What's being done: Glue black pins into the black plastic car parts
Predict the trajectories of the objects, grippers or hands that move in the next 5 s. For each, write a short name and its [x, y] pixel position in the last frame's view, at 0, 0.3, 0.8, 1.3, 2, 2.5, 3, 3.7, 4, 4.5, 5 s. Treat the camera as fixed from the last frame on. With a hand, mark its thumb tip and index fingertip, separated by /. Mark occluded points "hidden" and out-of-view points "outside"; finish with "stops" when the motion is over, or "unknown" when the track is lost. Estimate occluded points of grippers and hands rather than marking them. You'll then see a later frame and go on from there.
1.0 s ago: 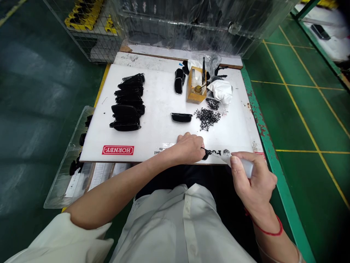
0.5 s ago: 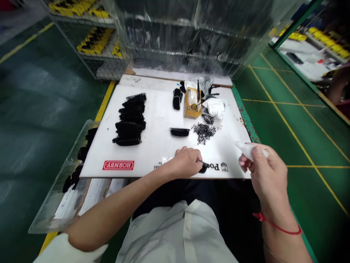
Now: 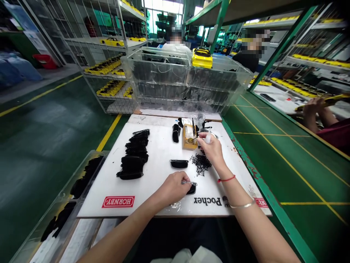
white glue bottle: [208, 138] [223, 142] [237, 187] [236, 188] [240, 163] [204, 139] [208, 174] [216, 168] [215, 186] [217, 192] [216, 193]
black plastic car part: [190, 188] [191, 188] [192, 188] [192, 189] [187, 192] [183, 203] [183, 202] [191, 210] [203, 208] [204, 213] [203, 217]
thin metal applicator stick: [196, 137] [204, 138] [207, 181] [206, 181] [216, 158] [194, 136] stops
left hand: [190, 184]/[189, 185] [190, 185]/[190, 187] [190, 185]/[191, 188] [190, 185]/[190, 188] [185, 188]/[186, 186] [183, 200]/[184, 197] [183, 199]/[184, 195] [190, 192]/[192, 199] [201, 191]/[202, 194] [203, 193]/[204, 201] [203, 196]/[204, 206]
right hand: [198, 138]/[199, 136] [210, 139]/[211, 136] [218, 179]/[220, 175] [216, 180]/[217, 176] [224, 156]/[226, 153] [200, 137]/[198, 134] [201, 175]/[200, 175] [202, 172]/[203, 174] [205, 183]/[206, 188] [206, 188]/[207, 195] [205, 192]/[205, 197]

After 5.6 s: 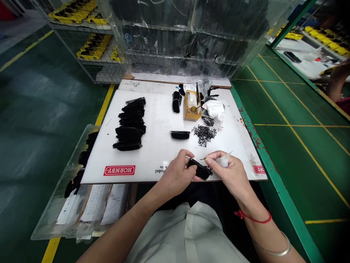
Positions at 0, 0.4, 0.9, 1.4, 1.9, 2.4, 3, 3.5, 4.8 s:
white glue bottle: [223, 161] [215, 167] [218, 164] [218, 165] [220, 166] [219, 165] [224, 160] [236, 170] [229, 171]
black plastic car part: [200, 169] [199, 169] [203, 174] [208, 180] [207, 182] [203, 183] [202, 173] [203, 168] [204, 168]
left hand: [197, 165]/[195, 160] [197, 165]/[195, 158] [198, 167]/[199, 163] [202, 169]/[204, 166] [205, 168]/[207, 168] [202, 169]/[205, 169] [199, 162]/[200, 160] stops
right hand: [206, 160]/[207, 161] [201, 163]/[201, 164] [202, 162]/[203, 162] [203, 168]/[203, 167] [205, 168]/[205, 169] [204, 167]/[203, 168] [217, 163]/[214, 157] [222, 165]/[226, 162] [219, 165]/[219, 162]

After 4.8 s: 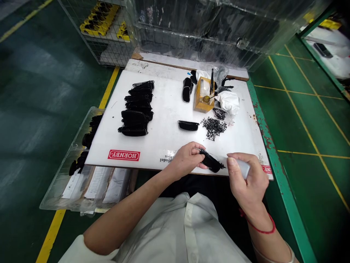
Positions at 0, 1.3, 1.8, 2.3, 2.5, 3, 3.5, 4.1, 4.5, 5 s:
white glue bottle: [241, 167] [240, 168] [240, 168] [243, 134] [244, 122] [232, 98] [249, 141] [238, 143] [262, 122] [229, 96]
black plastic car part: [211, 161] [211, 162] [211, 162] [210, 161] [208, 158] [206, 151] [206, 150] [206, 151] [206, 151] [188, 157]
thin metal applicator stick: [212, 97] [212, 97] [212, 97] [212, 97] [212, 97] [216, 94] [211, 136] [209, 138] [228, 116] [214, 94]
left hand: [205, 156]/[206, 151] [205, 156]/[207, 151] [205, 156]/[207, 151] [204, 156]/[205, 151] [204, 152]/[203, 146] [200, 146]/[200, 142] [201, 146]/[201, 141] [200, 146]/[201, 141] [201, 146]/[201, 142] [181, 151]/[180, 146]

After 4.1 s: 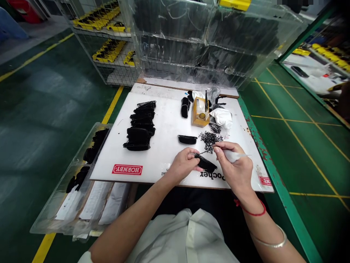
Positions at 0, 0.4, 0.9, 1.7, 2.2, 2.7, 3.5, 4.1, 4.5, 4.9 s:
white glue bottle: [233, 156] [251, 137] [221, 115] [227, 152] [214, 170] [227, 165] [230, 170] [231, 170] [231, 170] [229, 168]
black plastic car part: [206, 164] [205, 164] [188, 170] [138, 149] stops
black plastic car part: [187, 140] [187, 140] [187, 140] [187, 140] [189, 140] [198, 163] [203, 165] stops
thin metal applicator stick: [207, 152] [222, 132] [209, 112] stops
left hand: [200, 159]/[200, 155] [200, 160]/[200, 155] [182, 164]/[181, 160] [128, 135]/[124, 128] [187, 141]/[187, 137] [201, 160]/[199, 157] [206, 165]/[201, 154] [207, 167]/[202, 155] stops
right hand: [217, 148]/[217, 144] [234, 128]/[235, 126] [214, 110]/[214, 106] [217, 146]/[217, 145] [205, 163]/[203, 163] [212, 160]/[209, 160] [215, 165]/[213, 166] [215, 167]/[211, 167] [216, 166]/[213, 167] [213, 168]/[211, 166]

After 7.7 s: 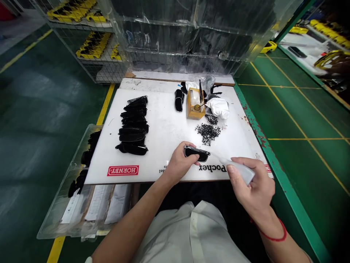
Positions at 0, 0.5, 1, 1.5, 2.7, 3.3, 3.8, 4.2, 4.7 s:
white glue bottle: [242, 172] [233, 170] [232, 170] [234, 171] [237, 172] [235, 171] [234, 171] [235, 172] [246, 127]
right hand: [229, 166]/[233, 162] [223, 166]/[225, 161] [221, 165]/[224, 160] [224, 166]/[226, 160] [225, 166]/[228, 160] [225, 166]/[227, 160] [224, 166]/[227, 160] [225, 166]/[227, 160] [239, 130]/[244, 129]

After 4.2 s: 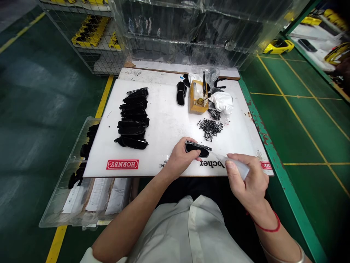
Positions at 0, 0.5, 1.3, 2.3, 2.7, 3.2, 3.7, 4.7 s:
white glue bottle: [238, 168] [251, 122] [260, 121] [250, 141] [245, 141] [261, 101] [227, 112] [225, 139]
black plastic car part: [198, 150] [198, 145] [195, 141] [195, 141] [195, 141] [195, 142] [196, 142] [195, 162]
thin metal applicator stick: [205, 99] [205, 99] [227, 118] [220, 136] [218, 135] [228, 100] [206, 98] [206, 98]
left hand: [200, 151]/[197, 144] [199, 145]/[197, 139] [198, 143]/[195, 136] [199, 143]/[195, 137] [198, 143]/[195, 136] [199, 142]/[195, 137] [200, 143]/[194, 135] [198, 153]/[196, 157]
right hand: [227, 163]/[230, 156] [244, 126]/[249, 124] [239, 114]/[240, 111] [232, 134]/[233, 131] [231, 134]/[231, 131] [245, 95]/[244, 94] [216, 112]/[214, 110] [215, 141]/[212, 140]

